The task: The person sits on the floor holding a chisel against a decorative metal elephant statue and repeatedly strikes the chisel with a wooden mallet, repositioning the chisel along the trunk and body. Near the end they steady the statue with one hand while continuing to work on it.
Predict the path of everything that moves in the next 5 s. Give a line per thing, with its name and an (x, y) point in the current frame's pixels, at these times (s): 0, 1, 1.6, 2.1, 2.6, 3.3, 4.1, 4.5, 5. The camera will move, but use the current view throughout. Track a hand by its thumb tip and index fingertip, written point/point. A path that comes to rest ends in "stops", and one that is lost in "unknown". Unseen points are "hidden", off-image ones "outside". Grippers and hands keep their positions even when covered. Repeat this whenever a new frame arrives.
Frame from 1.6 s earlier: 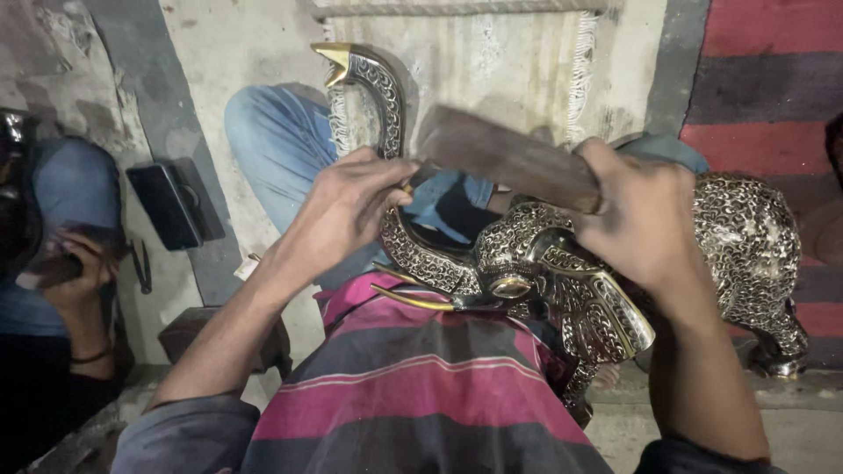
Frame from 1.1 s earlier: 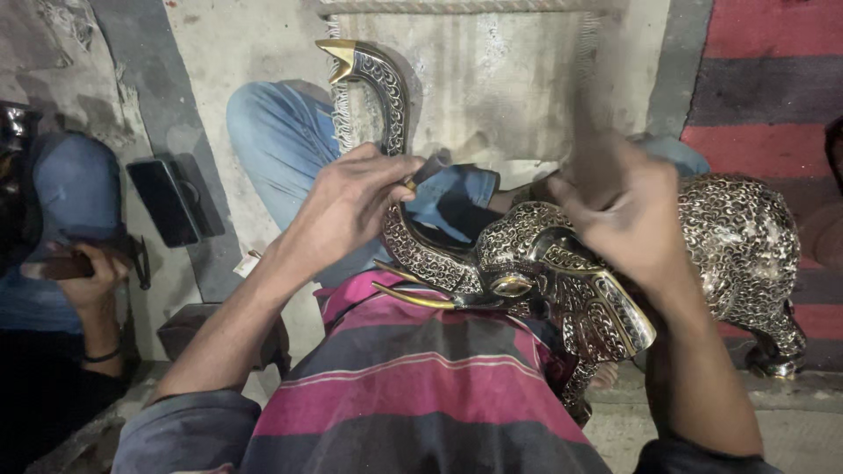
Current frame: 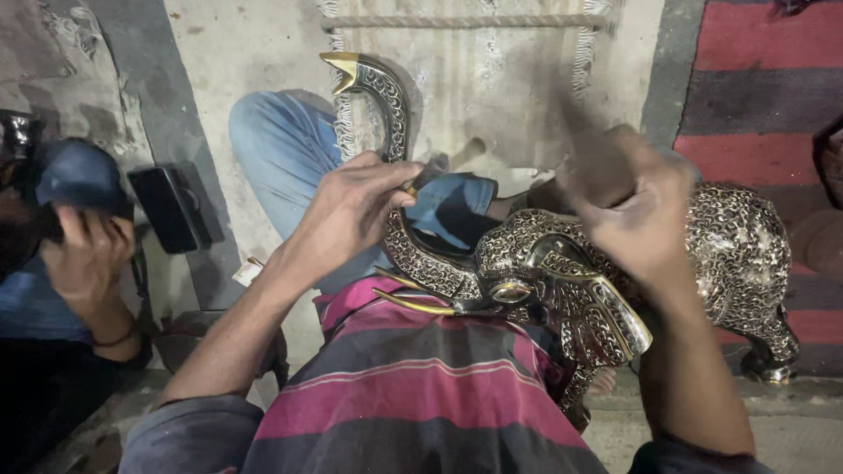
wooden mallet: (590, 151) (641, 103) (526, 152) (514, 167) (563, 119) (564, 87) (499, 120) (536, 106) (496, 124)
small metal chisel: (425, 174) (423, 175) (425, 171) (417, 178) (403, 151) (416, 144) (410, 150) stops
left hand: (408, 203)/(417, 168) (404, 199)/(416, 161) (408, 197)/(415, 165) (403, 193)/(407, 170) (400, 178)/(395, 145) (401, 174)/(405, 161) (401, 182)/(402, 152) (401, 185)/(406, 164) (404, 181)/(405, 165)
right hand: (563, 189)/(575, 169) (565, 183)/(588, 156) (573, 194)/(592, 163) (583, 207)/(586, 169) (550, 178)/(580, 148) (570, 171)/(548, 79) (589, 171)/(552, 107) (557, 181)/(544, 109) (576, 175)/(548, 107)

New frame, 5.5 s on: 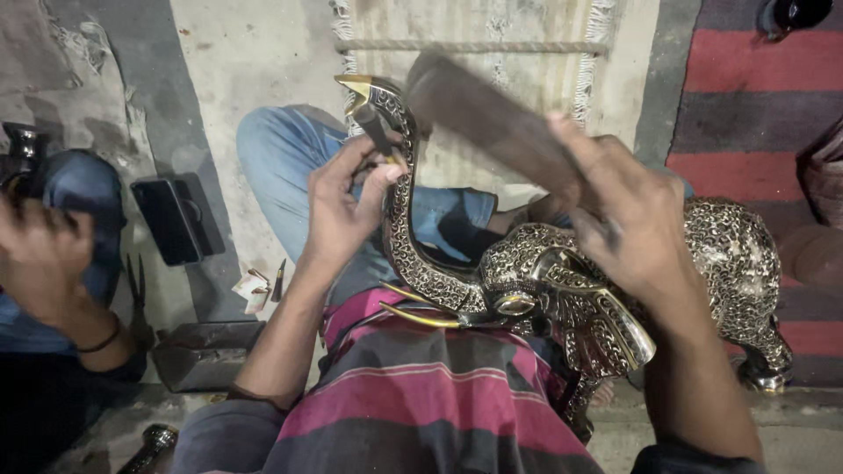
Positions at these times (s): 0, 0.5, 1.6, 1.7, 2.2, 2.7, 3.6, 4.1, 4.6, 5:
wooden mallet: (507, 129) (541, 117) (504, 132) (526, 106) (496, 120) (523, 114) (532, 85) (526, 91) (501, 62) (570, 31)
small metal chisel: (378, 134) (430, 154) (417, 147) (429, 138) (432, 150) (419, 123) (434, 126) (425, 109) stops
left hand: (396, 170)/(395, 148) (419, 183)/(417, 158) (415, 171)/(413, 151) (419, 168)/(416, 141) (424, 169)/(426, 143) (418, 158)/(414, 126) (426, 157)/(423, 118) (421, 139)/(416, 100) stops
right hand: (577, 193)/(558, 118) (581, 193)/(581, 103) (594, 179)/(566, 116) (603, 179)/(595, 104) (572, 155)/(564, 77) (598, 173)/(589, 103) (591, 161)/(585, 71) (608, 172)/(595, 82) (571, 142)/(552, 26) (601, 138)/(574, 69)

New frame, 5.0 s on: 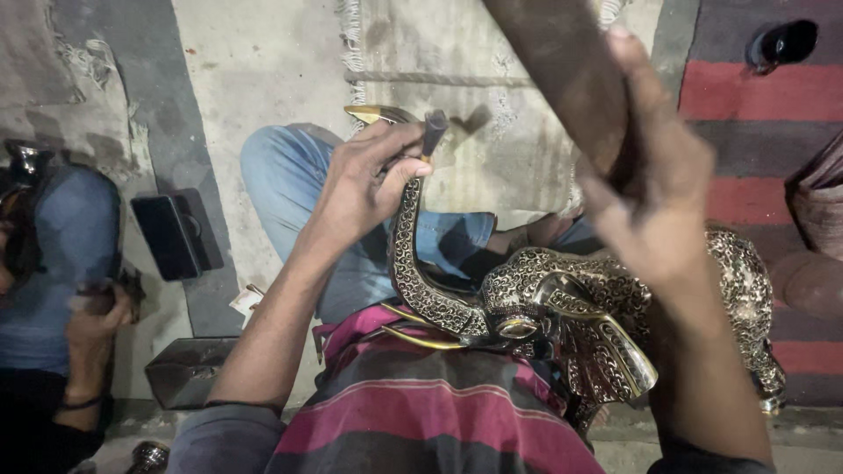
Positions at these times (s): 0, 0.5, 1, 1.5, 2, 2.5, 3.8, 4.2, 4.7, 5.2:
wooden mallet: (573, 72) (589, 114) (678, 129) (579, 144) (601, 154) (577, 137) (637, 150) (596, 147) (592, 153) (616, 129)
small metal chisel: (431, 137) (412, 114) (462, 129) (464, 137) (464, 138) (467, 138) (470, 139) (469, 137) (469, 134) (473, 131)
left hand: (427, 166)/(423, 130) (418, 154)/(411, 114) (445, 164)/(451, 123) (444, 167)/(453, 136) (445, 166)/(452, 137) (445, 163)/(453, 129) (445, 162)/(458, 133) stops
right hand: (602, 171)/(578, 108) (596, 191)/(645, 120) (580, 202)/(614, 177) (583, 190)/(614, 165) (592, 206)/(615, 166) (601, 187)/(629, 158) (583, 186)/(604, 138) (599, 194)/(616, 159) (606, 197)/(615, 160) (600, 174)/(612, 154)

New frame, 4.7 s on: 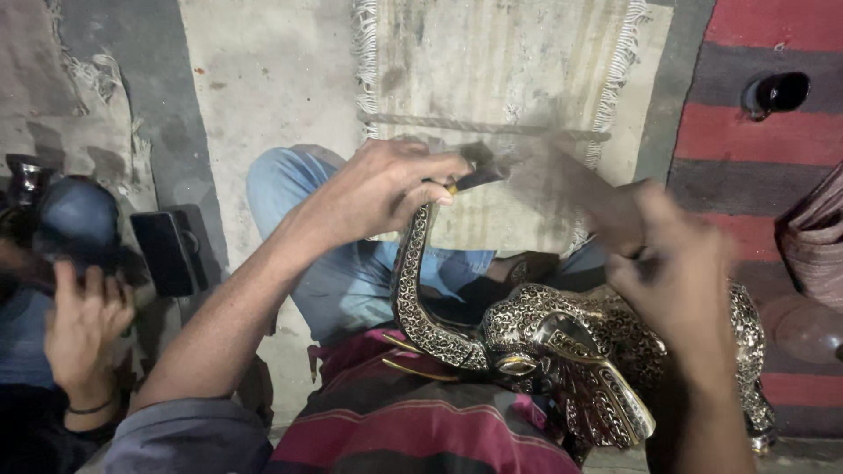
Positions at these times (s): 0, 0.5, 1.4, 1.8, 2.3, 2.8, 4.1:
wooden mallet: (593, 198) (617, 176) (579, 175) (639, 190) (582, 174) (657, 177) (634, 134)
small metal chisel: (476, 178) (479, 173) (476, 169) (479, 166) (476, 168) (483, 167) (471, 157)
left hand: (455, 199)/(468, 173) (452, 201)/(467, 173) (455, 193)/(468, 168) (457, 189)/(468, 165) (458, 187)/(469, 160) (459, 190)/(467, 163) (451, 180)/(462, 156)
right hand: (605, 240)/(614, 206) (600, 217)/(612, 199) (618, 219)/(626, 193) (622, 227)/(633, 201) (618, 233)/(636, 195) (619, 226)/(653, 162) (636, 212)/(627, 170)

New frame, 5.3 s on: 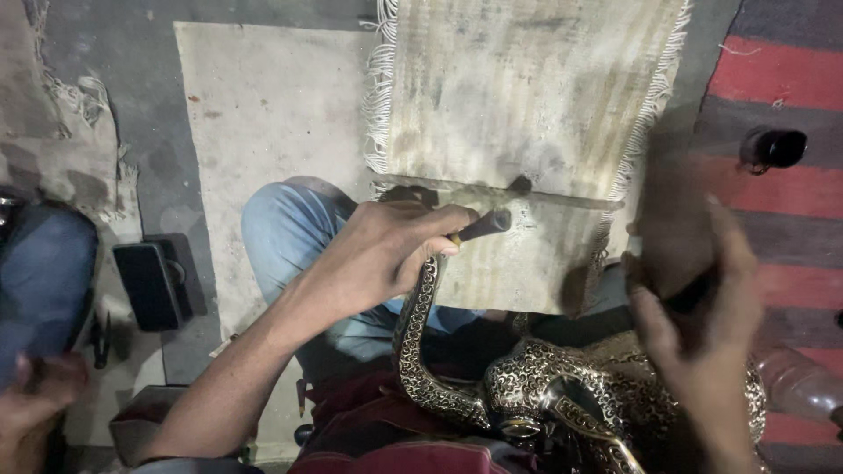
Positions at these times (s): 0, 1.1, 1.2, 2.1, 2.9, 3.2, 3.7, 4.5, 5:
wooden mallet: (674, 224) (753, 221) (581, 223) (571, 194) (570, 194) (645, 170) (584, 197) (630, 187) (621, 189)
small metal chisel: (479, 228) (484, 226) (476, 219) (459, 199) (459, 199) (465, 195) stops
left hand: (455, 243)/(470, 217) (451, 245)/(468, 223) (452, 231)/(472, 213) (451, 227)/(454, 197) (444, 224)/(449, 200) (445, 225)/(455, 195) (445, 218)/(453, 188) stops
right hand: (665, 279)/(667, 231) (647, 285)/(675, 243) (642, 285)/(648, 230) (639, 225)/(648, 166) (664, 238)/(665, 189) (661, 224)/(683, 156) (669, 246)/(675, 169) (658, 256)/(636, 196) (694, 233)/(709, 178)

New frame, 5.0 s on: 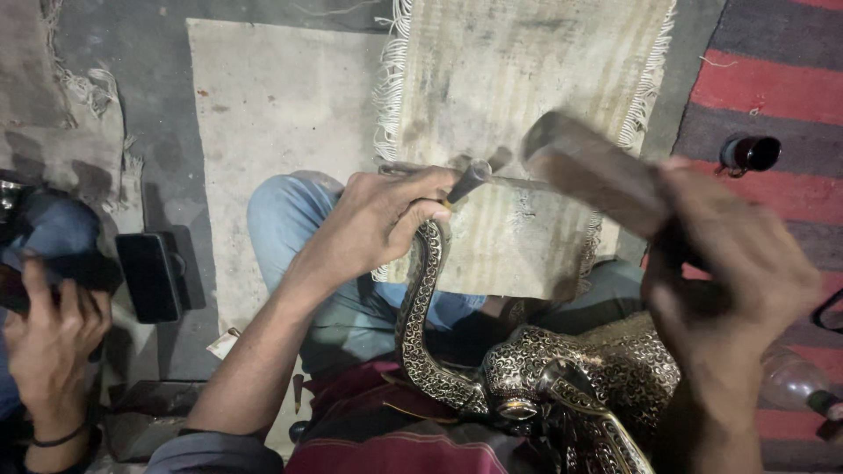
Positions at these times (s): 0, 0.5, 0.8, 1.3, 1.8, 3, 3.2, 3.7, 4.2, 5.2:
wooden mallet: (609, 182) (619, 167) (517, 144) (462, 152) (424, 154) (466, 177) (475, 172) (427, 186) (420, 164) (482, 177)
small metal chisel: (466, 183) (352, 168) (378, 189) (386, 196) (389, 198) hidden hidden hidden hidden (398, 207)
engraved metal elephant statue: (580, 384) (579, 386) (575, 385) (567, 383) (567, 386) stops
left hand: (448, 207)/(458, 179) (385, 199)/(376, 176) (403, 206)/(389, 191) (404, 205)/(390, 200) (400, 208)/(390, 202) (394, 213)/(394, 203) (400, 213)/(394, 204) (389, 217)/(385, 212) (391, 216)/(394, 208) (397, 211)/(393, 202)
right hand: (675, 222)/(686, 169) (547, 227)/(586, 173) (529, 211)/(555, 144) (493, 137)/(418, 103) (499, 159)/(407, 119) (502, 187)/(450, 148) (504, 180)/(453, 130) (458, 157)/(397, 116) (518, 175)/(462, 141) (530, 171)/(494, 136)

